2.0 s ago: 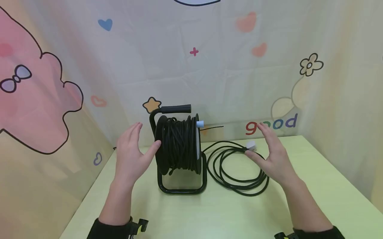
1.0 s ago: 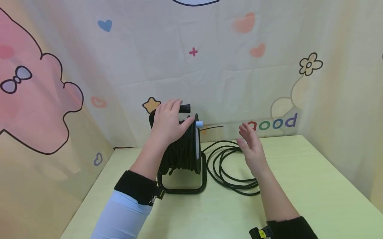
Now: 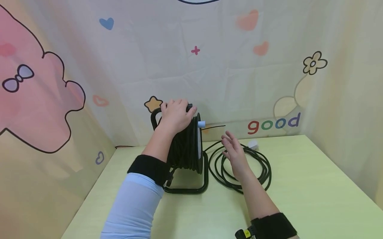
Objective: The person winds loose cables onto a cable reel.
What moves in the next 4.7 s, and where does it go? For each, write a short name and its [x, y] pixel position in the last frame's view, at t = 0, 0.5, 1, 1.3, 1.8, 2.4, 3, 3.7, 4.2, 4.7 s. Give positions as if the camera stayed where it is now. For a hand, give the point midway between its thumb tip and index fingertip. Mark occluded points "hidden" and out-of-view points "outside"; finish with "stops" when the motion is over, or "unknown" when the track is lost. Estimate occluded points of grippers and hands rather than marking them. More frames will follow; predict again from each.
black cable reel with blue socket face: [181, 149] [181, 152] [178, 160] [176, 164] [176, 165] [175, 165] [169, 166] [157, 166] [153, 167] [152, 167]
left hand: [195, 107] [192, 115] [188, 121] [186, 125] [186, 120] [184, 119] [173, 124] [159, 129] [154, 130] [161, 127]
right hand: [226, 134] [220, 137] [217, 140] [216, 141] [221, 135] [219, 138] [210, 142] [199, 145] [199, 144] [201, 136]

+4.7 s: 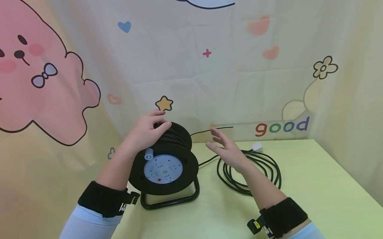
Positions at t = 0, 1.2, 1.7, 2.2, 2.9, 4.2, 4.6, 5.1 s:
black cable with white plug: [249, 172] [249, 173] [255, 174] [266, 176] [277, 182] stops
left hand: [173, 125] [168, 119] [169, 120] [168, 120] [167, 120] [157, 115] [139, 135] [144, 156]
right hand: [210, 135] [229, 179] [242, 185] [262, 193] [278, 203] [250, 163] [222, 157] [200, 168]

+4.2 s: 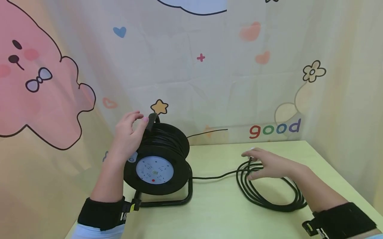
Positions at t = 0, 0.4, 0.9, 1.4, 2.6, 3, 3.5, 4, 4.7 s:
left hand: [152, 118] [134, 137] [140, 158] [141, 158] [137, 158] [137, 158] [137, 158] [139, 157] [148, 154]
right hand: [244, 164] [216, 158] [195, 169] [190, 177] [206, 173] [221, 167] [242, 165] [237, 162] [230, 160]

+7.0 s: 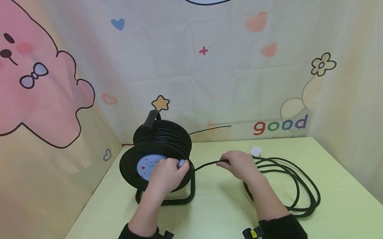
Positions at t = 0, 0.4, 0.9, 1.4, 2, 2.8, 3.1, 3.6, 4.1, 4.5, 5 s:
left hand: [184, 165] [184, 166] [185, 166] [186, 167] [187, 174] [183, 185] [176, 190] stops
right hand: [220, 163] [240, 158] [258, 154] [256, 154] [246, 157] [223, 160] [214, 162] [212, 164] [229, 162] [255, 156] [264, 153]

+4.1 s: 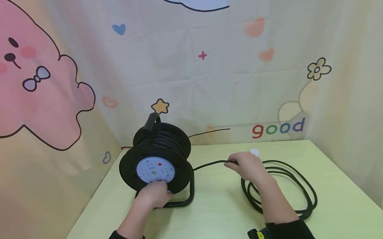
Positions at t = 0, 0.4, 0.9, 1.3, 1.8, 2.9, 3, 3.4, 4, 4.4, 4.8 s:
left hand: [173, 192] [173, 192] [173, 193] [170, 194] [163, 194] [136, 185] [133, 182] [129, 173] [133, 170] stops
right hand: [227, 164] [254, 158] [262, 155] [258, 155] [251, 156] [221, 163] unknown

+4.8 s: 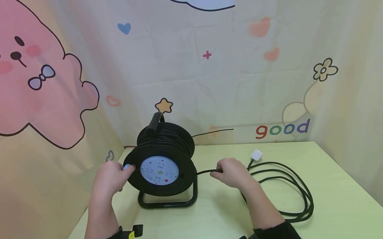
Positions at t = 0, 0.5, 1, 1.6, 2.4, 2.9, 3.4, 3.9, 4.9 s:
black cable with white plug: [279, 189] [278, 187] [278, 184] [280, 183] [280, 183] [278, 183] [275, 182] [278, 182] [279, 183]
left hand: [135, 170] [135, 171] [135, 171] [136, 171] [136, 168] [139, 162] [145, 157] [157, 155] [190, 168]
right hand: [218, 172] [237, 169] [255, 163] [280, 159] [274, 159] [264, 156] [255, 155] [244, 157] [214, 168]

